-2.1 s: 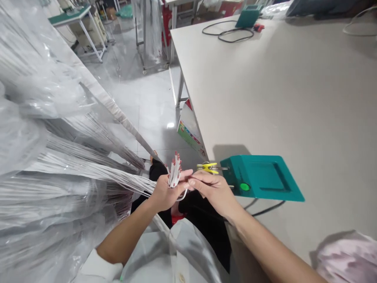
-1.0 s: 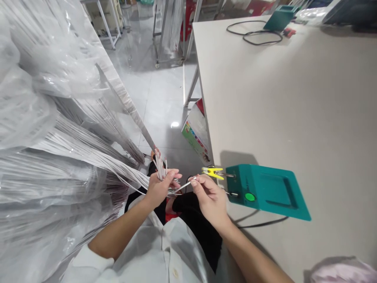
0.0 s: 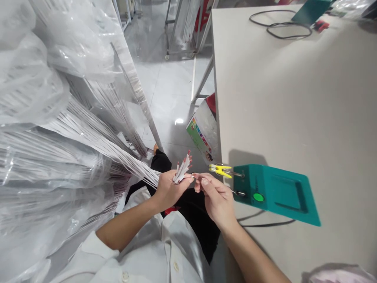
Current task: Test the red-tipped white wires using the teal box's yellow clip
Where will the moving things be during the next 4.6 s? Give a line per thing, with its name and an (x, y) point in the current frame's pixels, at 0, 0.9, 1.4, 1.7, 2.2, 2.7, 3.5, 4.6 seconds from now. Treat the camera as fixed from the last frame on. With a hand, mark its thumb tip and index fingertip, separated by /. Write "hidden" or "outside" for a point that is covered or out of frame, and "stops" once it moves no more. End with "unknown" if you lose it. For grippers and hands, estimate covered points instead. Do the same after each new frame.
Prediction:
bundle of red-tipped white wires: (181, 172) (175, 173) (176, 173) (181, 176) (172, 170) (174, 171) stops

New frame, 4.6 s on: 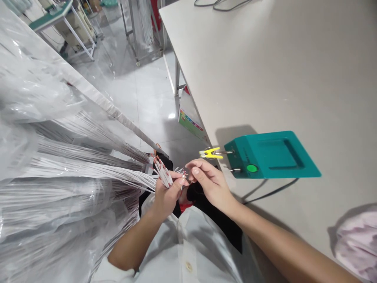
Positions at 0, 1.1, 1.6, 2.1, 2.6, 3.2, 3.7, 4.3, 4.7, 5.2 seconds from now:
bundle of red-tipped white wires: (165, 176) (168, 178) (167, 177) (171, 178) (166, 177) (168, 181) (175, 179) (182, 159) (186, 155) (190, 155)
left hand: (183, 177)/(183, 182) (185, 180)/(186, 184) (184, 177)/(185, 180) (185, 181)/(187, 184) (180, 177)/(184, 181) (178, 180)/(184, 179) (185, 181)/(185, 176) (196, 166)/(194, 155) (200, 160)/(198, 148) (200, 159)/(201, 153)
right hand: (191, 169)/(189, 171) (187, 173)/(188, 179) (188, 171)/(185, 170) (192, 178)/(185, 177) (193, 174)/(186, 170) (184, 178)/(187, 182) (192, 177)/(185, 179) (221, 154)/(216, 151) (220, 151)/(224, 153) (218, 155)/(215, 146)

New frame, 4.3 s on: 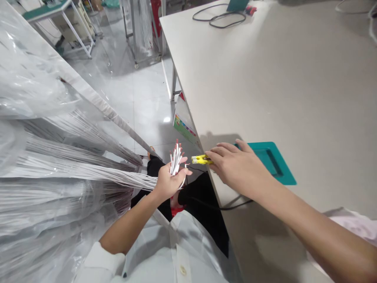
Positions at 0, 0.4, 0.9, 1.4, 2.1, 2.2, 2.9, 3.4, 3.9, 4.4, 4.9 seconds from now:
bundle of red-tipped white wires: (175, 164) (179, 159) (183, 159) (177, 165) (168, 174) (168, 173) (151, 163) (166, 163) (171, 166) (155, 161) (159, 167)
left hand: (188, 171)/(187, 159) (192, 165)/(191, 154) (192, 164)/(194, 158) unknown
right hand: (212, 160)/(208, 157) (211, 157)/(214, 160) (209, 161)/(207, 152) (200, 165)/(197, 155) (184, 175)/(181, 175) (184, 174)/(183, 175) (163, 195)/(161, 180) (160, 190)/(160, 194) (178, 171)/(177, 171) (176, 177)/(175, 182) (181, 176)/(176, 173)

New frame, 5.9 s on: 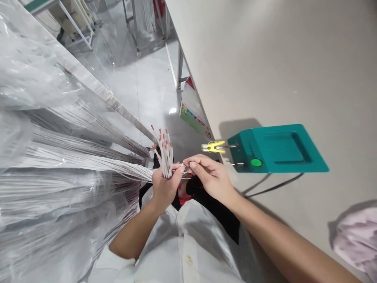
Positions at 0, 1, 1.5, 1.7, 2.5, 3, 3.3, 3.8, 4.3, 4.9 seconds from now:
bundle of red-tipped white wires: (166, 161) (167, 161) (178, 164) (174, 165) (166, 161) (165, 164) (168, 163) (169, 161) (170, 162) (167, 159)
left hand: (182, 168)/(184, 168) (181, 167)/(184, 172) (185, 172)/(188, 178) (186, 173)/(188, 181) (185, 169)/(186, 173) (181, 169)/(183, 171) (184, 172)/(185, 173) (183, 170)/(184, 174) (185, 172)/(186, 175) (182, 168)/(182, 171)
right hand: (190, 163)/(185, 164) (196, 161)/(191, 160) (195, 169)/(188, 171) (194, 172)/(190, 174) (188, 165)/(187, 169) (192, 167)/(186, 168) (193, 166)/(187, 163) (194, 175)/(188, 174) (193, 168)/(186, 164) (192, 169)/(189, 168)

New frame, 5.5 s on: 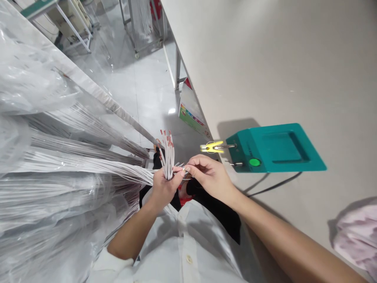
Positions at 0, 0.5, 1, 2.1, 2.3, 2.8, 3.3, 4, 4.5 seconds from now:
bundle of red-tipped white wires: (168, 163) (165, 161) (165, 163) (162, 165) (162, 165) (164, 168) (163, 167) (171, 163) (181, 155)
left hand: (184, 171)/(184, 172) (180, 169)/(181, 169) (181, 172)/(183, 174) (180, 172)/(182, 177) (178, 171)/(180, 174) (180, 174)/(178, 175) (179, 177)/(177, 168) (189, 176)/(187, 161) (193, 168)/(193, 156)
right hand: (186, 166)/(188, 170) (188, 165)/(190, 169) (185, 170)/(182, 165) (187, 170)/(182, 171) (189, 171)/(185, 173) (183, 171)/(179, 173) (185, 174)/(180, 176) (192, 168)/(188, 173) (212, 159)/(208, 153)

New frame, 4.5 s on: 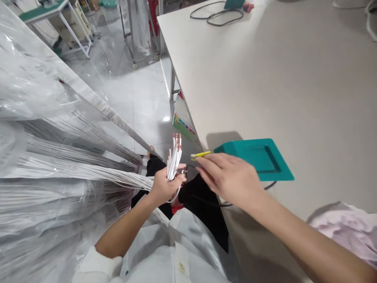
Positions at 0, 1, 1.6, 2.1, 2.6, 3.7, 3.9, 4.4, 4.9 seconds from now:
bundle of red-tipped white wires: (173, 164) (178, 152) (173, 154) (170, 155) (177, 152) (166, 173) (160, 168) (167, 168) (161, 163)
teal test box with yellow clip: (252, 160) (249, 158) (247, 159) (247, 161) (246, 160) (245, 164) stops
left hand: (184, 176)/(184, 165) (190, 163)/(187, 153) (186, 164)/(183, 153) (184, 165)/(181, 153) (188, 164)/(186, 153) (177, 186)/(178, 172) (171, 178)/(174, 178) (178, 182)/(178, 184) (175, 173)/(175, 173)
right hand: (201, 168)/(198, 163) (209, 155)/(207, 157) (197, 164)/(196, 147) (205, 158)/(201, 154) (202, 161)/(196, 149) (178, 185)/(177, 181) (179, 183)/(176, 175) (176, 175)/(178, 183) (173, 184)/(170, 191)

